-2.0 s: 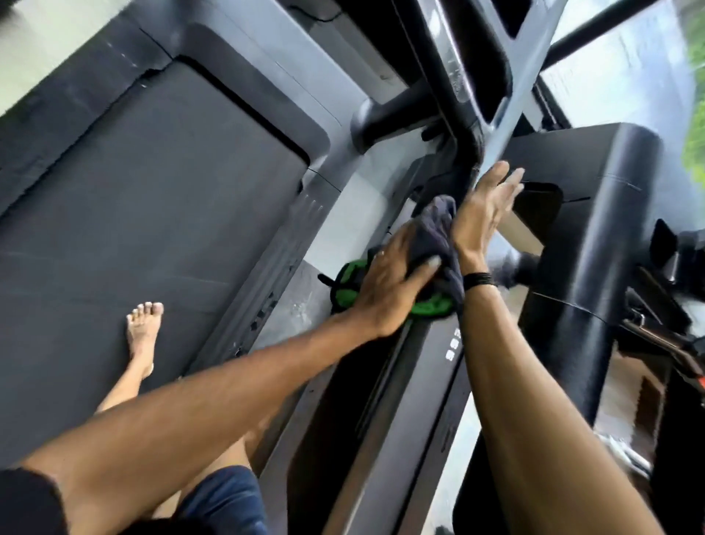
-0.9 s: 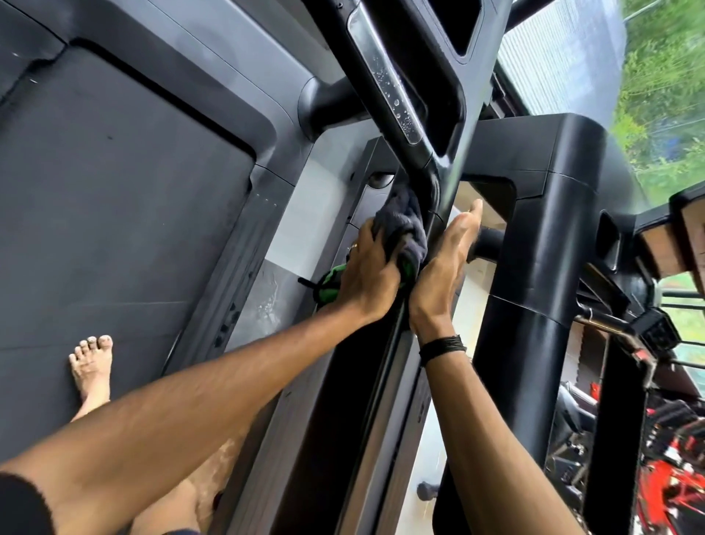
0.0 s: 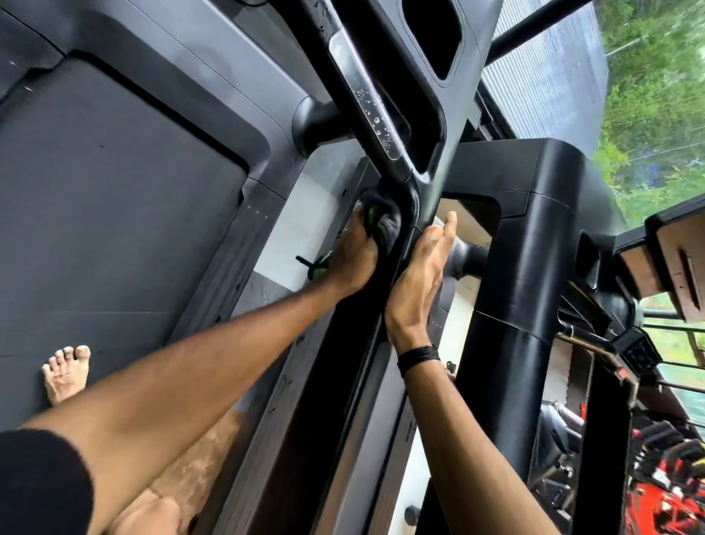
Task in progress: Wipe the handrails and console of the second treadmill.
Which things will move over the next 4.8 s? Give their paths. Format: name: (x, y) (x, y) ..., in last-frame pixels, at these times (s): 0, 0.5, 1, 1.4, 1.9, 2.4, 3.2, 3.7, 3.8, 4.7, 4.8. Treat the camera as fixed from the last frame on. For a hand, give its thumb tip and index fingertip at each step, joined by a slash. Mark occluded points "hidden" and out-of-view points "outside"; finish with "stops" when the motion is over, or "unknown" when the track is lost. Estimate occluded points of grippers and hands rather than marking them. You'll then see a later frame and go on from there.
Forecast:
grey and green cleaning cloth: (377, 226) (354, 294) (361, 281) (366, 271) (403, 264) (375, 318) (398, 161) (364, 163) (362, 164) (345, 140) (348, 112)
left hand: (387, 218)/(388, 217) (369, 295)/(362, 274) (373, 189)/(379, 194) (374, 280)/(372, 266) (446, 293)/(396, 254) (349, 283)/(392, 240) (402, 93)/(426, 61) outside outside outside outside
right hand: (435, 228)/(453, 216) (435, 230)/(452, 213) (436, 233)/(453, 218) (448, 231)/(455, 217) (452, 264)/(391, 269) (411, 296)/(405, 261) (381, 137)/(410, 132) (358, 164)/(379, 135) (356, 165)/(376, 136) (332, 129)/(363, 108) (320, 119)/(361, 109)

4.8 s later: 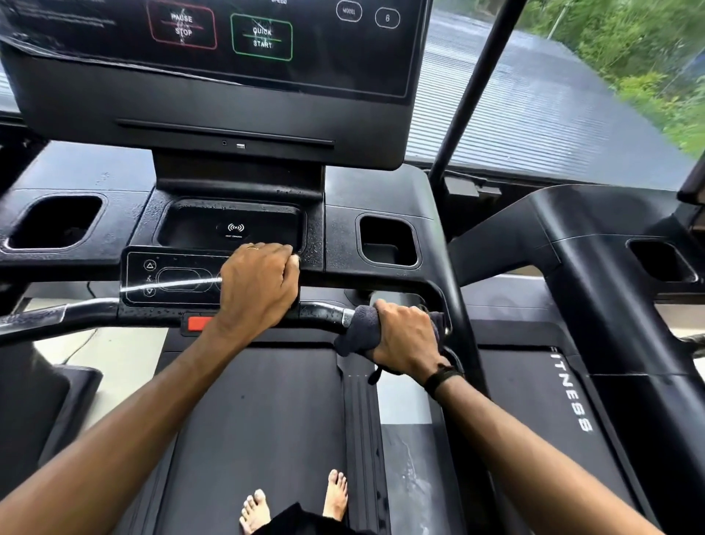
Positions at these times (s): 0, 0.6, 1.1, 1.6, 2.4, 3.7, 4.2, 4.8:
grey and green cleaning cloth: (372, 333) (364, 346) (348, 325) (339, 340) (332, 338) (408, 338) (350, 325) (378, 251)
left hand: (287, 255)/(281, 272) (288, 260)/(286, 260) (284, 263)/(283, 254) (286, 263)/(285, 249) (288, 260)/(284, 247) (295, 256)/(283, 265) (289, 254)/(282, 272) (281, 234)/(266, 273)
right hand: (360, 350)/(378, 325) (356, 351)/(364, 321) (341, 343)/(354, 317) (332, 341)/(343, 314) (296, 332)/(314, 302) (395, 354)/(402, 323) (321, 343)/(329, 301) (389, 248)/(368, 206)

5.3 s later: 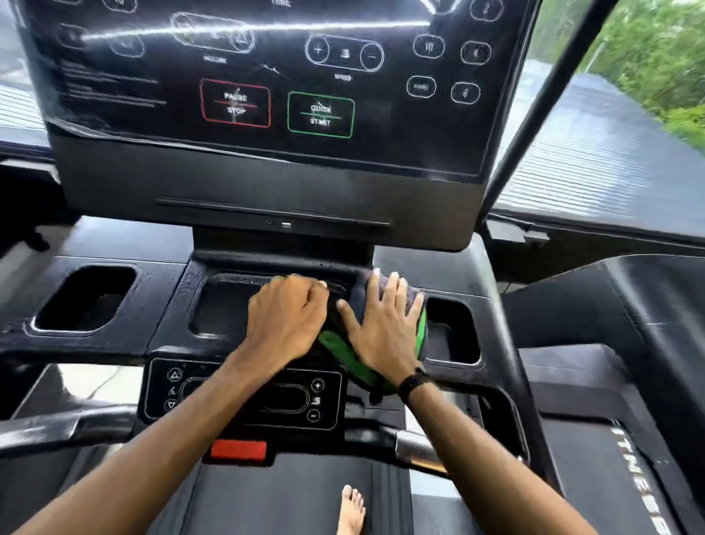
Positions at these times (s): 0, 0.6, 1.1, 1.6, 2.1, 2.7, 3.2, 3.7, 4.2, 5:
grey and green cleaning cloth: (377, 329) (407, 281) (468, 262) (468, 271) (475, 293) (423, 291) (495, 338) (476, 366) (445, 366) (451, 373)
left hand: (321, 278)/(323, 302) (366, 305)/(366, 290) (391, 375)/(369, 317) (404, 362)/(394, 296) (410, 361)/(398, 293) (416, 359)/(388, 301) (415, 362)/(384, 308) (404, 363)/(380, 313) stops
right hand: (344, 299)/(376, 276) (384, 256)/(390, 261) (466, 233)/(468, 235) (452, 241)/(479, 239) (454, 277)/(472, 256) (401, 283)/(398, 262) (490, 322)/(505, 299) (448, 347)/(457, 319) (417, 341)/(410, 340) (422, 331)/(441, 359)

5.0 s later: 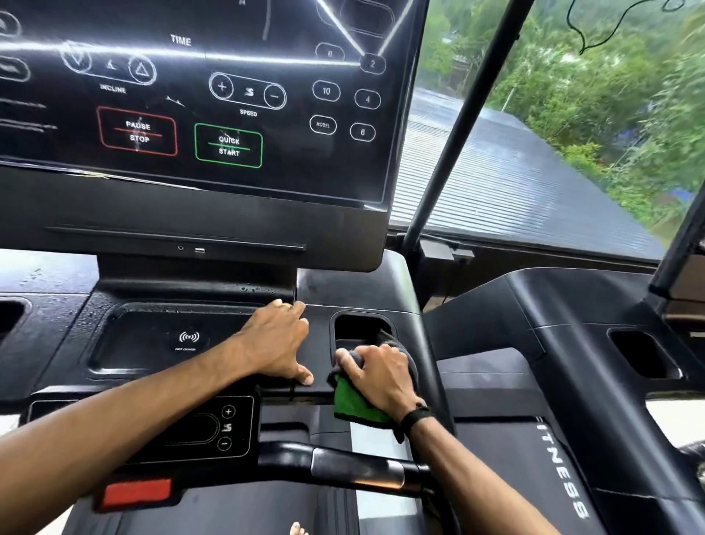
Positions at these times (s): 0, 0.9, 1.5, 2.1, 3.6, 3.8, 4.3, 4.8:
grey and green cleaning cloth: (369, 386) (364, 379) (388, 382) (295, 354) (153, 321) (141, 325) (271, 329) (146, 325)
left hand: (319, 381)/(298, 331) (308, 314)/(306, 304) (300, 315)/(290, 326) (95, 291)/(114, 305) (34, 313)/(2, 287) (15, 311)/outside (53, 315)/(22, 291) (9, 304)/outside
right hand: (341, 348)/(361, 373) (283, 394)/(315, 345) (359, 405)/(365, 361) (254, 355)/(259, 311) (90, 335)/(91, 281) (84, 363)/(70, 319) (250, 356)/(223, 315) (82, 362)/(76, 319)

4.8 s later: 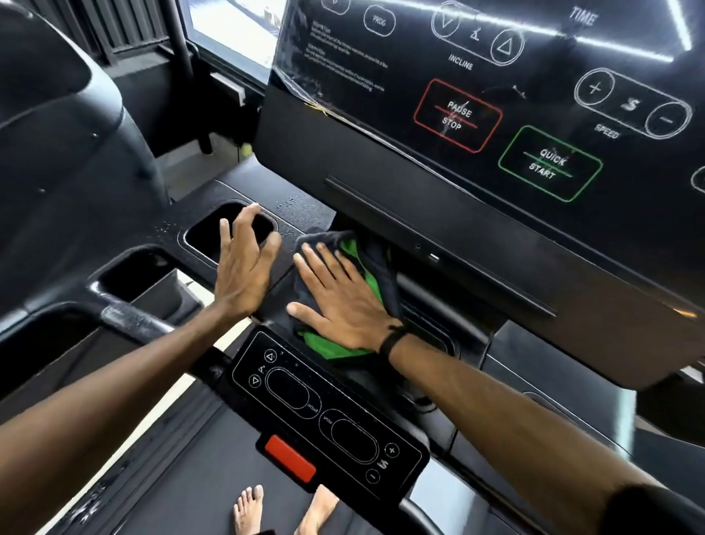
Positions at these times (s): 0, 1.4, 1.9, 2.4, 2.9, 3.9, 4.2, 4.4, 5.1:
grey and green cleaning cloth: (346, 296) (325, 293) (456, 385) (368, 310) (392, 343) (335, 302) (398, 361) (433, 369) (346, 304)
left hand: (273, 231)/(257, 206) (265, 225)/(259, 204) (287, 247)/(287, 225) (283, 243)/(281, 223) (285, 249)/(285, 225) (277, 238)/(269, 208) (279, 243)/(276, 210) (283, 249)/(280, 215) (278, 235)/(264, 206)
right hand: (293, 304)/(301, 259) (308, 323)/(259, 298) (429, 421)/(416, 361) (325, 323)/(324, 282) (366, 375)/(347, 346) (292, 318)/(280, 286) (384, 386)/(346, 353) (409, 381)/(387, 344) (303, 329)/(284, 300)

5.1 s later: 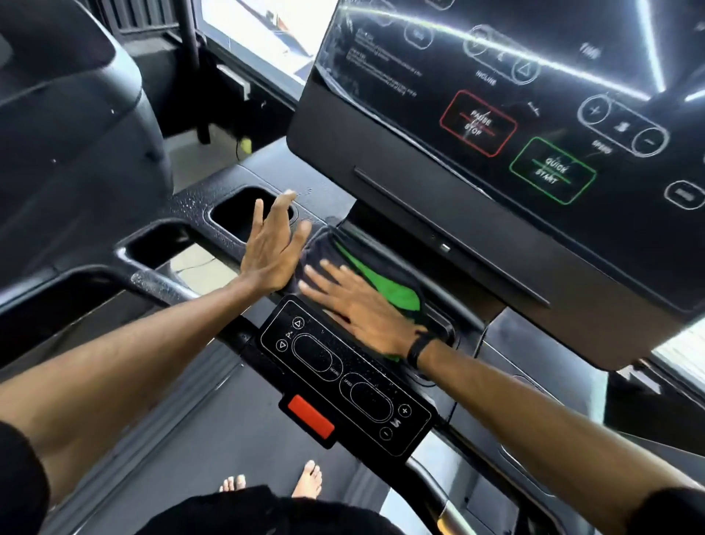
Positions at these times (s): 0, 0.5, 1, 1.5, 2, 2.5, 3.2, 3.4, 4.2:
grey and green cleaning cloth: (363, 285) (373, 293) (433, 328) (418, 342) (337, 286) (327, 260) (325, 234) (323, 195) (294, 190)
left hand: (306, 217)/(293, 190) (315, 229)/(301, 199) (310, 231)/(303, 205) (306, 222)/(301, 196) (267, 201)/(260, 181) (225, 178)/(205, 161) (201, 160)/(206, 153) (194, 154)/(198, 147) (189, 151)/(192, 143)
right hand: (324, 304)/(306, 278) (338, 294)/(332, 270) (402, 317)/(402, 290) (401, 358)/(355, 327) (313, 303)/(281, 272) (280, 254)/(289, 224) (294, 202)/(323, 189) (307, 162)/(334, 165) (267, 170)/(289, 154)

